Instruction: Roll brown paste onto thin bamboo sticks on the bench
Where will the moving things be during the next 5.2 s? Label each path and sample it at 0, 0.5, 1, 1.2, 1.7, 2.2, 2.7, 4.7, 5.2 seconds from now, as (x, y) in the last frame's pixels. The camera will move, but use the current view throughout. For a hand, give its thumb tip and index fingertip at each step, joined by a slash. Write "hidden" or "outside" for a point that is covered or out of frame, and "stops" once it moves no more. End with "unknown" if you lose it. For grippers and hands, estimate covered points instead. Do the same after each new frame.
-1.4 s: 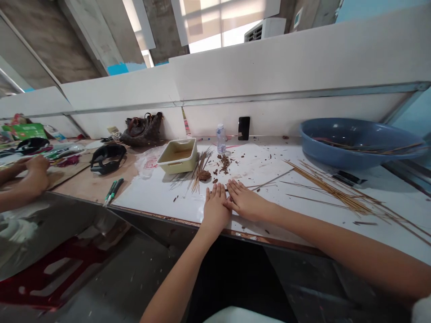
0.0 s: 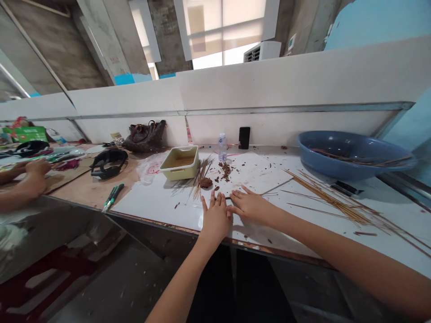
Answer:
left hand: (228, 207)/(226, 194) (222, 202)/(225, 196) (227, 197)/(228, 198) stops
right hand: (228, 206)/(226, 196) (230, 198)/(229, 200) stops

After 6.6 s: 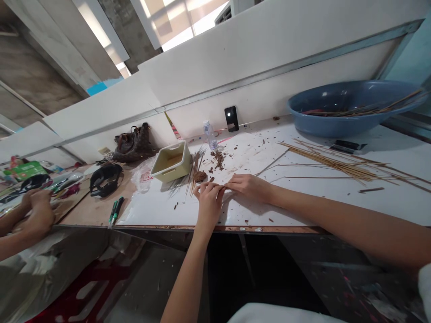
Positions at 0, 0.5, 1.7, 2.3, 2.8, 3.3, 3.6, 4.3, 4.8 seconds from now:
thin bamboo stick coated with brown paste: (226, 188) (230, 172) (243, 157) stops
left hand: (223, 187)/(226, 189) (228, 174)/(229, 175) (243, 162)/(244, 158) (243, 162)/(245, 157) (244, 162)/(245, 157) (243, 162)/(245, 163) (239, 163)/(241, 161) (240, 162)/(241, 164) (240, 162)/(240, 160)
right hand: (231, 189)/(225, 192) (233, 174)/(229, 174) (245, 161)/(240, 157) (244, 161)/(240, 157) (244, 161)/(240, 158) (244, 160)/(240, 161) (247, 161)/(240, 161) (245, 162)/(240, 162) (245, 162)/(240, 157)

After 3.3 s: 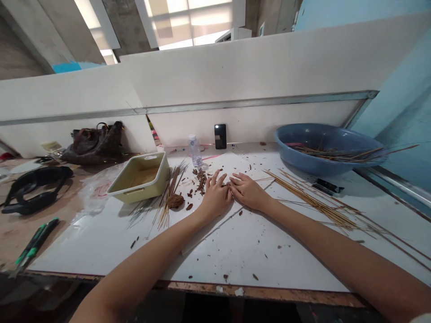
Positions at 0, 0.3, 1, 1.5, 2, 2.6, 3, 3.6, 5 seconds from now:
left hand: (229, 190)/(231, 191) (225, 190)/(226, 187) (226, 189)/(227, 191) (226, 190)/(226, 186) (226, 190)/(228, 194) (226, 190)/(230, 191) (225, 198)/(232, 192) (226, 194)/(229, 187) (225, 190)/(228, 191)

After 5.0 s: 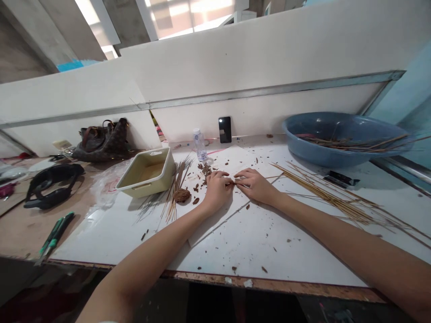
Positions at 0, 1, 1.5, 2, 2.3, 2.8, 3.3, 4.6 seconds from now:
left hand: (231, 183)/(234, 184) (232, 182)/(235, 184) (232, 182)/(235, 184) (229, 183)/(230, 185) (228, 182)/(229, 184) (226, 183)/(226, 185) (222, 183)/(222, 186) (221, 184)/(220, 186)
right hand: (237, 184)/(233, 187) (235, 182)/(234, 187) (236, 181)/(237, 185) (240, 180)/(241, 184) (239, 181)/(241, 184) (241, 181)/(244, 184) (243, 180)/(245, 183) (251, 173)/(252, 177)

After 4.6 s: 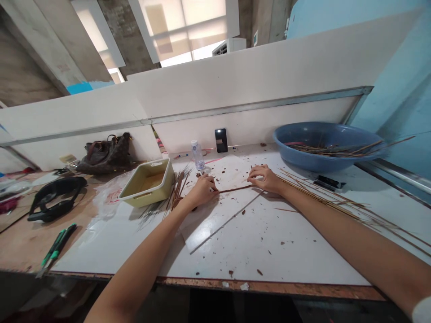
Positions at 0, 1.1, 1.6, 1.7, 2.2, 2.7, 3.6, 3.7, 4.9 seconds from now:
left hand: (218, 191)/(217, 194) (222, 186)/(226, 185) (223, 188)/(224, 190) (223, 187)/(224, 189) (220, 185)/(222, 186) (224, 189)/(225, 189) stops
right hand: (246, 180)/(248, 183) (248, 173)/(251, 179) (247, 174)/(248, 178) (245, 180)/(242, 181) (243, 185)/(241, 185) (242, 186)/(241, 187) (243, 186)/(237, 184) (242, 187)/(235, 183) (245, 184)/(238, 183)

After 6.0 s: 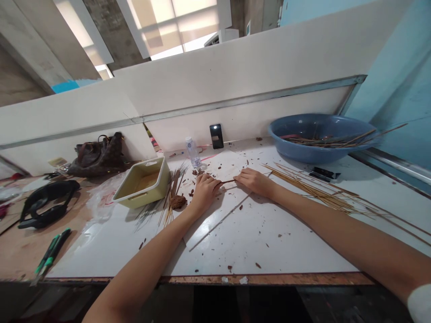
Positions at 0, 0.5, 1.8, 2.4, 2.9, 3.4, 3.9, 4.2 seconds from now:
right hand: (239, 182)/(234, 182) (233, 186)/(227, 178) (229, 190)/(226, 189) (232, 184)/(226, 182) (232, 186)/(229, 185) stops

